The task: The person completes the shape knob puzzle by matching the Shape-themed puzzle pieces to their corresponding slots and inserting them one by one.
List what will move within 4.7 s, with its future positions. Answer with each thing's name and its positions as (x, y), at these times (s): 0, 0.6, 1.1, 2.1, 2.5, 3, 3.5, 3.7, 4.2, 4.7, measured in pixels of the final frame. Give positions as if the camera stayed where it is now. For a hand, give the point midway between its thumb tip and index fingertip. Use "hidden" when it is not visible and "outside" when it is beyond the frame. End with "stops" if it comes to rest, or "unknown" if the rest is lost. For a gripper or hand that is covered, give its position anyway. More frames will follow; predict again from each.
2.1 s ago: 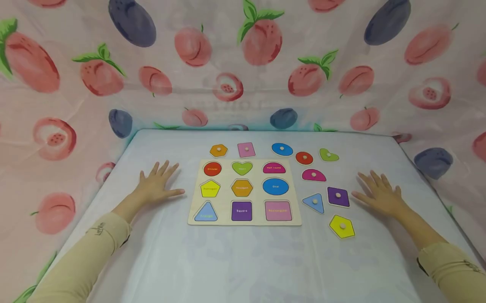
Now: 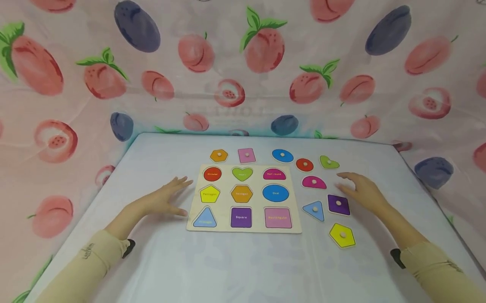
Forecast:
red circle puzzle piece: (305, 165) (305, 165) (305, 165) (304, 165) (304, 166) (305, 167) (298, 168) (296, 168) (286, 167) (280, 168)
left hand: (192, 197) (197, 208) stops
right hand: (337, 180) (315, 166) (305, 160) (304, 164) (305, 164) (306, 165) (300, 166) (297, 167) (288, 166) (282, 167)

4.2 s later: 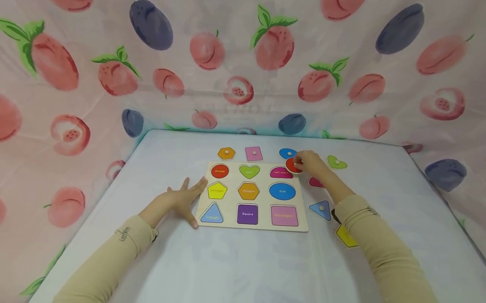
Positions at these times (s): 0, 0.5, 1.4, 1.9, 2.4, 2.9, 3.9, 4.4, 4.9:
red circle puzzle piece: (294, 166) (288, 167) (264, 162) (251, 164) (236, 165) (225, 167) (220, 171) stops
right hand: (295, 165) (289, 166) (266, 162) (253, 163) (238, 166) (227, 166) (221, 170) stops

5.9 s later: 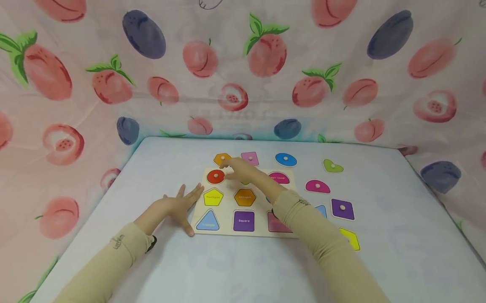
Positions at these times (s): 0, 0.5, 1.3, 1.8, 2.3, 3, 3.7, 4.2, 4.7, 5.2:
right hand: (224, 173) (238, 181) (273, 178) (299, 177) (320, 174) (337, 168) (334, 164) (334, 167) (332, 166) (331, 164)

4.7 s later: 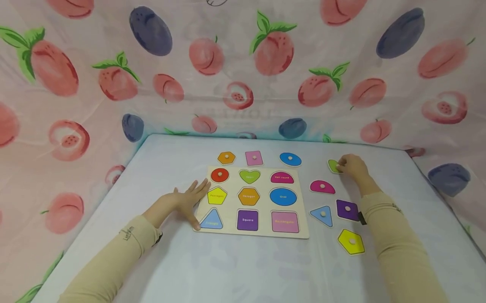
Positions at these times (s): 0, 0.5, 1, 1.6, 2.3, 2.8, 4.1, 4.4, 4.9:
green heart puzzle piece: (337, 167) (334, 166) (318, 166) (298, 168) (276, 171) (262, 175) (248, 176) stops
right hand: (338, 167) (336, 165) (320, 165) (301, 168) (279, 170) (264, 173) (250, 175) (267, 171) (310, 183)

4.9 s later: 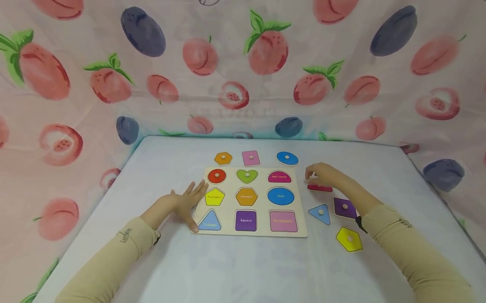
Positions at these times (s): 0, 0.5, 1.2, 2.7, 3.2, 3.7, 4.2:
magenta half-circle puzzle piece: (319, 187) (319, 185) (319, 186) (307, 180) (294, 177) (282, 177) (280, 176)
right hand: (307, 182) (320, 186) (318, 186) (306, 179) (295, 177) (282, 177) (279, 177)

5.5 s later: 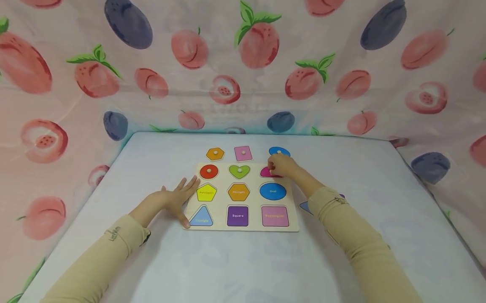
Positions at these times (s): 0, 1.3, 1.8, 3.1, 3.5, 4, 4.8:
right hand: (271, 172) (300, 186) (320, 200) (335, 232) (334, 234) (337, 234) (331, 228)

